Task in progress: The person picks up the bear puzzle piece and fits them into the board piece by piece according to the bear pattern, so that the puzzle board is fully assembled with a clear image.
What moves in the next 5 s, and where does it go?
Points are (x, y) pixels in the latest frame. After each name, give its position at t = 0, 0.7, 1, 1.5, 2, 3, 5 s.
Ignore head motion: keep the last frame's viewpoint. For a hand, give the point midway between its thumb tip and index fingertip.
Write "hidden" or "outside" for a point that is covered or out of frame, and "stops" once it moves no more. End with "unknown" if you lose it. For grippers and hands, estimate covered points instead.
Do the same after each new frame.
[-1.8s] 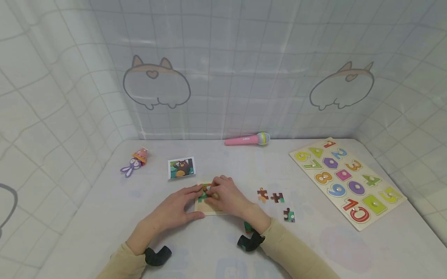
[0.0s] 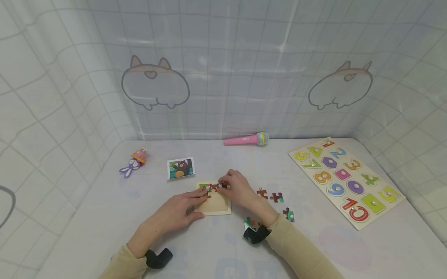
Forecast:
right hand: (211, 188) (212, 187) (222, 185) (246, 185) (258, 190) (258, 197) (258, 196)

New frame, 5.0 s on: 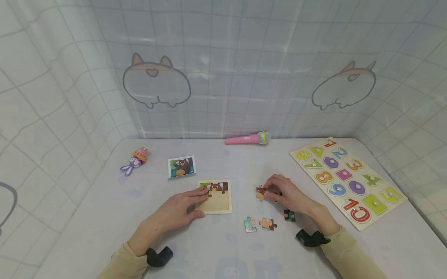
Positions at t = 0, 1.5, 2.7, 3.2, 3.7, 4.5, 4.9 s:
brown and orange puzzle piece: (261, 193) (224, 197) (214, 196) stops
right hand: (258, 195) (221, 198) (210, 198) (210, 198) (210, 199) (216, 192) (218, 188)

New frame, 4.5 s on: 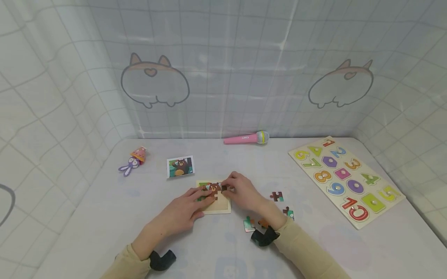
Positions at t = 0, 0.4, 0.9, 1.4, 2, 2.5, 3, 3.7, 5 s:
right hand: (215, 191) (217, 188) (217, 187) (217, 187) (251, 184) (273, 190) (273, 196) stops

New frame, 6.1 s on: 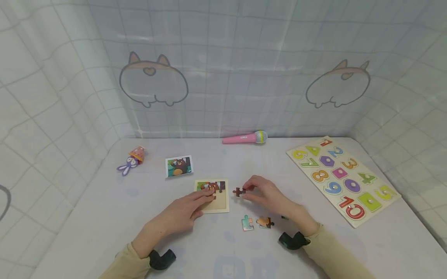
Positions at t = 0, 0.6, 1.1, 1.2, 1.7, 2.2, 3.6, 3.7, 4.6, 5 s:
dark brown and teal puzzle piece: (240, 191) (221, 192) stops
right hand: (237, 196) (217, 193) (216, 197) (215, 197) (216, 198) (216, 198) (219, 196) (221, 196) (242, 221) (242, 223)

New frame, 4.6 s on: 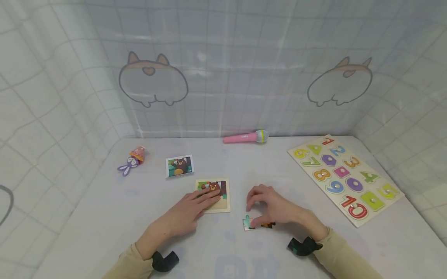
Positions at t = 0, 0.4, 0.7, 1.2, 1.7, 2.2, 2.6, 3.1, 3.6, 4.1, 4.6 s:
teal corner puzzle piece: (248, 222) (247, 222) (245, 220) (245, 220) (245, 219) (237, 211) (215, 202) (202, 202) (202, 203) stops
left hand: (206, 206) (205, 206) (206, 206) (206, 206) (204, 206) (195, 205) (194, 204) (194, 205) (193, 207) stops
right hand: (243, 221) (243, 224) (242, 223) (242, 224) (242, 223) (234, 216) (213, 208) (197, 208) (197, 208) (203, 203) (210, 194)

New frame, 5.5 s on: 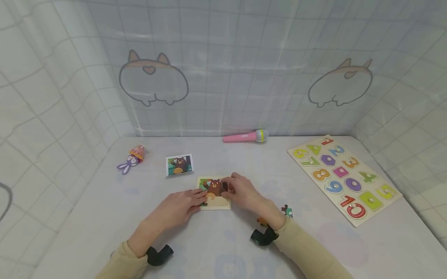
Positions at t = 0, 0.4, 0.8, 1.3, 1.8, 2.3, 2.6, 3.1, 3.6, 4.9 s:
orange bear belly puzzle piece: (263, 222) (263, 222) (263, 222) (263, 222) (263, 222) (263, 222) (263, 222) (263, 221) (263, 217) (249, 210)
right hand: (214, 190) (215, 190) (217, 187) (220, 189) (239, 197) (257, 207) (259, 211) (259, 223) (260, 223) (246, 215)

